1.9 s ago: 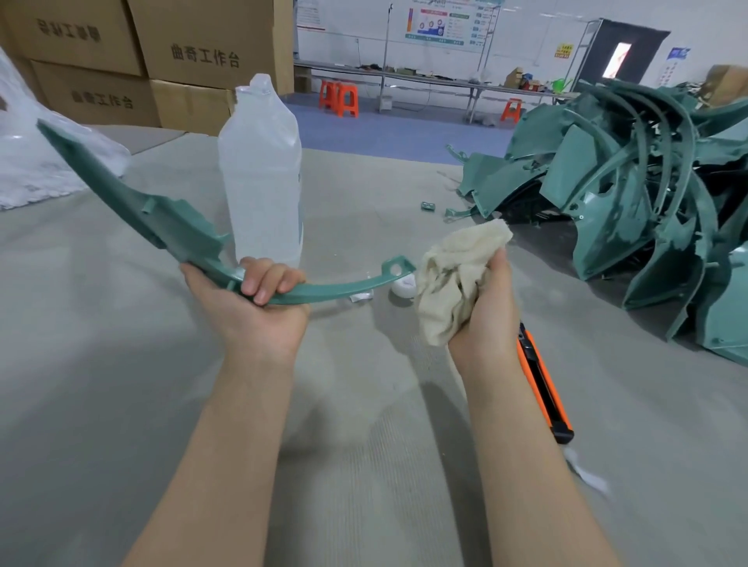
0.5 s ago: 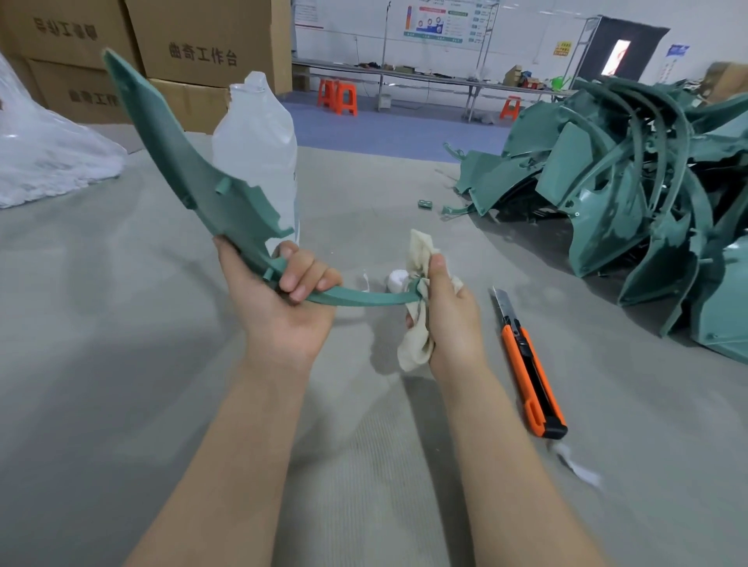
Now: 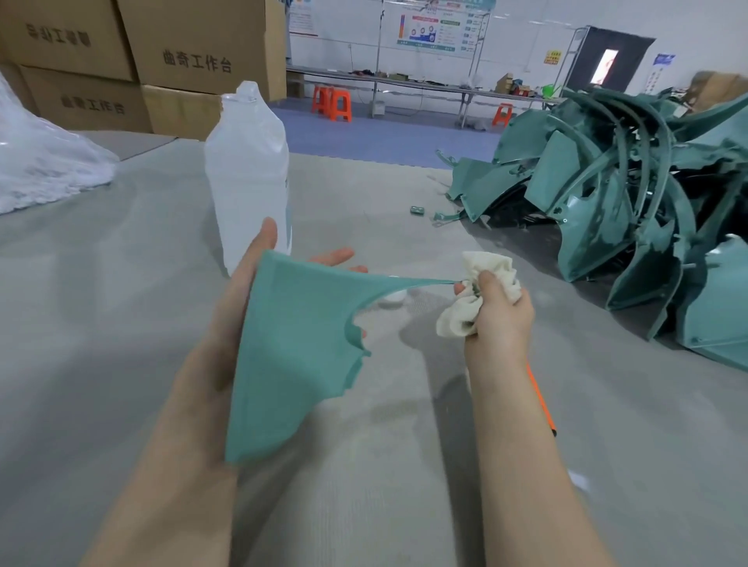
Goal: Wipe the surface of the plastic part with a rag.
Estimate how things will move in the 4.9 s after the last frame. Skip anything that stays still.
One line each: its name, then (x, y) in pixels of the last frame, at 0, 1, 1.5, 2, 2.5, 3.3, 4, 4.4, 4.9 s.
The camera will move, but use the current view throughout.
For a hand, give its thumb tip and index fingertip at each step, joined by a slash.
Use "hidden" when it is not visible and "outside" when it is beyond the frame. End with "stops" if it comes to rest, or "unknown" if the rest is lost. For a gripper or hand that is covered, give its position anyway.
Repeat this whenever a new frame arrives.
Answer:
green plastic part: (302, 333) (345, 316) (376, 280) (303, 354) (311, 300) (365, 323) (348, 298) (309, 260) (310, 265)
off-white rag: (477, 290) (454, 284) (264, 274) (302, 256) (518, 254) (417, 266) (479, 267) (345, 254) (369, 276)
left hand: (283, 222)/(354, 263) (348, 290)/(361, 293) (331, 280)/(343, 265) (331, 288)/(352, 273) (303, 261)/(313, 260) (337, 277)/(354, 288) (314, 249)/(336, 255) (285, 239)/(328, 242) (260, 241)/(303, 233)
right hand: (481, 280)/(486, 275) (466, 286)/(455, 272) (284, 265)/(267, 232) (324, 254)/(315, 230) (537, 262)/(510, 261) (406, 274)/(405, 299) (486, 265)/(483, 259) (337, 281)/(348, 243) (383, 294)/(372, 274)

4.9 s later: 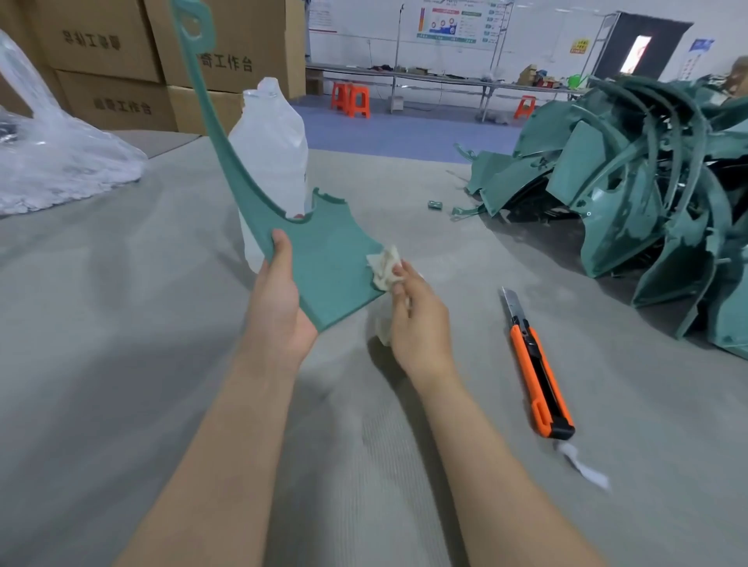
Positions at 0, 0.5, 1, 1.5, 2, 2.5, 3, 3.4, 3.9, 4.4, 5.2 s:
green plastic part: (327, 257) (330, 246) (332, 240) (318, 235) (367, 251) (403, 282) (358, 231) (372, 218) (367, 225) (367, 240) (370, 251)
off-white rag: (386, 269) (412, 252) (396, 285) (339, 334) (415, 305) (483, 282) (481, 259) (361, 262) (348, 270) (413, 259) (434, 276)
left hand: (280, 234)/(321, 226) (284, 230)/(309, 217) (273, 236)/(313, 219) (282, 234)/(302, 223) (363, 263)/(372, 248) (356, 242)/(373, 251) (334, 238)/(341, 225) (349, 255)/(363, 245) (359, 267)/(366, 249) (350, 264)/(367, 252) (353, 273)/(371, 258)
right hand: (399, 286)/(389, 267) (418, 253)/(423, 247) (407, 264)/(408, 260) (333, 296)/(331, 301) (424, 270)/(431, 279) (478, 268)/(475, 266) (481, 245)/(496, 241) (383, 285)/(378, 265) (366, 294)/(362, 278) (415, 267)/(420, 263) (443, 270)/(445, 270)

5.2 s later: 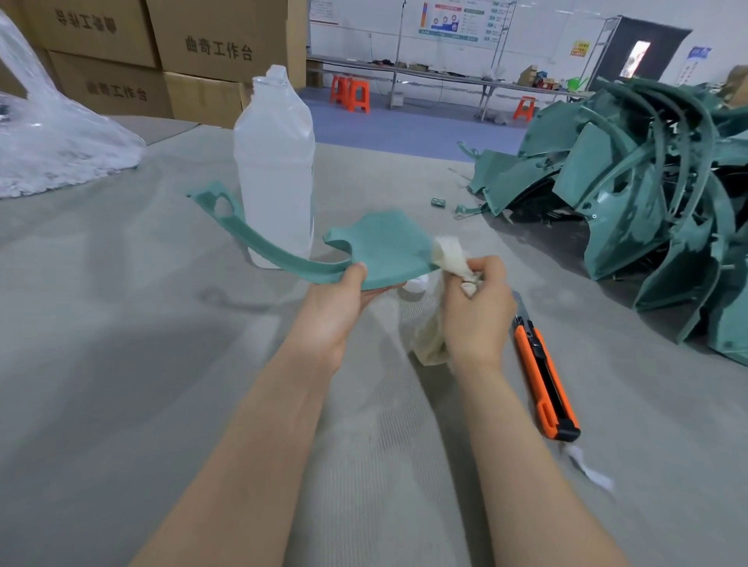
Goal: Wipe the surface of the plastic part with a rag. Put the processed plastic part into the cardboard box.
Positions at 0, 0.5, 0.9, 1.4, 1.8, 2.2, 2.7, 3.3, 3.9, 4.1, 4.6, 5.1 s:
green plastic part: (380, 247) (388, 215) (422, 228) (361, 228) (409, 221) (408, 231) (57, 175) hidden hidden hidden hidden hidden
off-white rag: (446, 275) (384, 308) (435, 302) (471, 284) (389, 265) (397, 269) (385, 299) stops
white bottle cap: (416, 284) (416, 284) (416, 284) (416, 284) (416, 284) (416, 284) (416, 284) (416, 284) (416, 284) (416, 284) (416, 284) (287, 25)
left hand: (362, 269)/(380, 254) (366, 245)/(382, 253) (395, 259)/(413, 278) (354, 245)/(362, 243) (380, 257)/(401, 246) (390, 262)/(404, 248) (14, 209)/outside unknown
right hand: (452, 268)/(455, 269) (379, 276)/(362, 280) (450, 261)/(430, 258) (488, 258)/(476, 262) (413, 287)/(389, 240) (408, 291)/(405, 252) (279, 268)/(329, 230) outside outside (151, 214)/(123, 210) (429, 294)/(438, 265) (284, 35)/(309, 36)

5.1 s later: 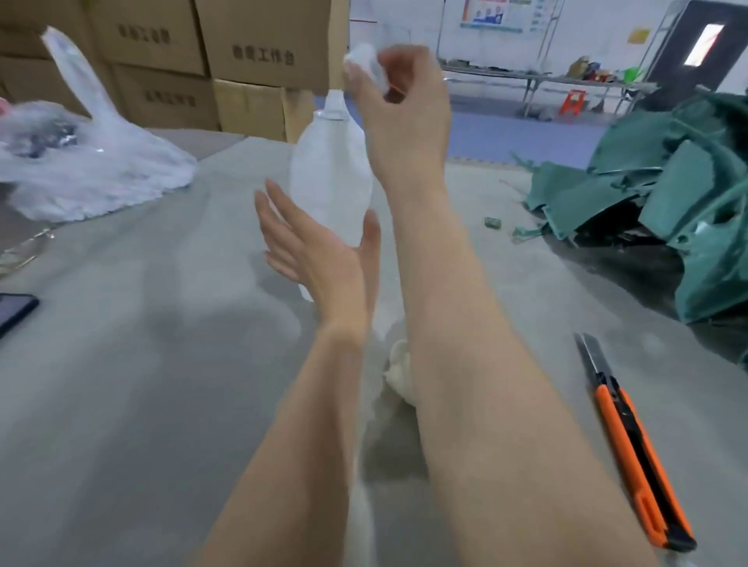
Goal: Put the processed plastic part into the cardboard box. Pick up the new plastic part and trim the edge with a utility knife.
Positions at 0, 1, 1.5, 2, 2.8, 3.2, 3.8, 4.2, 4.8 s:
off-white rag: (401, 372) (401, 372) (401, 372) (401, 372) (401, 372) (401, 372) (401, 372) (401, 372) (395, 258)
white bottle cap: (365, 67) hidden hidden (306, 115) stops
white plastic bottle: (331, 181) (321, 176) (313, 175) (317, 199) stops
green plastic part: outside outside outside outside outside outside (736, 230) (458, 286) (474, 360)
left hand: (363, 203)/(275, 186) (329, 208)/(290, 193) (323, 206)/(291, 192) (614, 236)/(596, 212) outside outside (618, 261)/(558, 243) (418, 290)/(419, 274) (409, 298)/(442, 299)
right hand: (353, 69)/(378, 67) (360, 122)/(371, 95) (332, 134)/(351, 108) (598, 246)/(607, 243) outside outside (626, 272)/(613, 264) (457, 339)/(447, 309) (454, 330)/(463, 291)

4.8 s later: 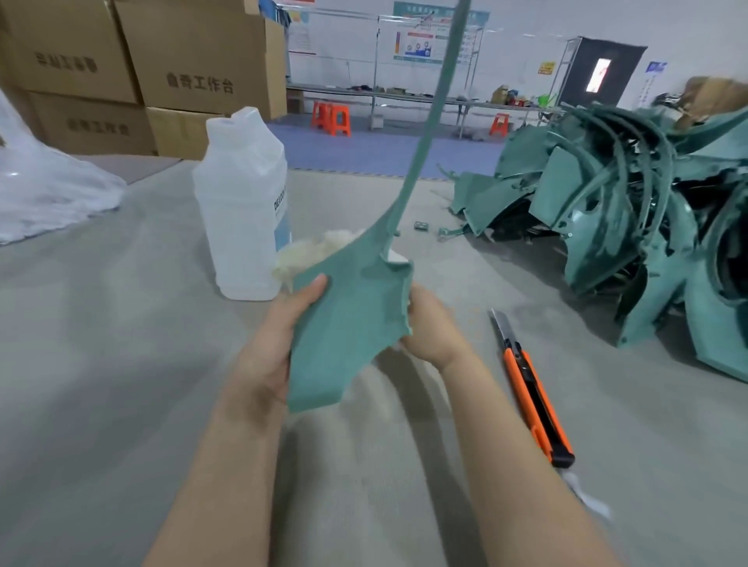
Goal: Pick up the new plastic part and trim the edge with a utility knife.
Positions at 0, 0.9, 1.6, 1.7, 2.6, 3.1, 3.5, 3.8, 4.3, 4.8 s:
off-white rag: (316, 251) (329, 268) stops
green plastic part: (351, 304) (376, 287) (380, 299) (381, 300) (369, 302) (359, 304) (368, 302) (374, 307) stops
orange utility knife: (532, 392) (473, 313) (453, 329) (448, 329) (425, 333) (397, 336) (430, 336) (443, 341) (438, 340) (433, 342)
left hand: (325, 282)/(356, 282) (344, 285)/(346, 280) (350, 294)/(348, 292) (350, 293)/(350, 291) (348, 291)/(345, 283) (348, 295)/(350, 293) (346, 291)/(344, 292) (354, 295)/(352, 296) (357, 298)/(359, 291) (358, 305)/(362, 300)
right hand: (377, 314)/(385, 280) (456, 292)/(462, 283) (437, 309)/(433, 293) (432, 310)/(428, 290) (405, 313)/(403, 283) (381, 317)/(374, 286) (411, 301)/(406, 275) (426, 303)/(423, 289) (423, 305)/(420, 308) (417, 308)/(413, 313)

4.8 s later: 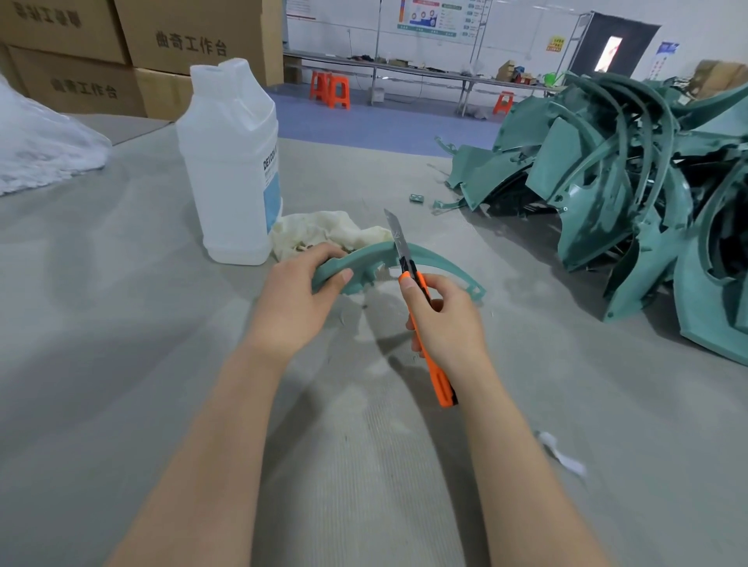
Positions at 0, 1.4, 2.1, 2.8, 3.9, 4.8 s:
orange utility knife: (421, 306) (422, 310) (404, 302) (393, 307) (411, 309) (385, 314)
right hand: (406, 273)/(402, 279) (404, 276)/(393, 285) (385, 277)/(379, 272) (376, 285)/(365, 278) (390, 281)/(385, 280) (367, 297)/(356, 290)

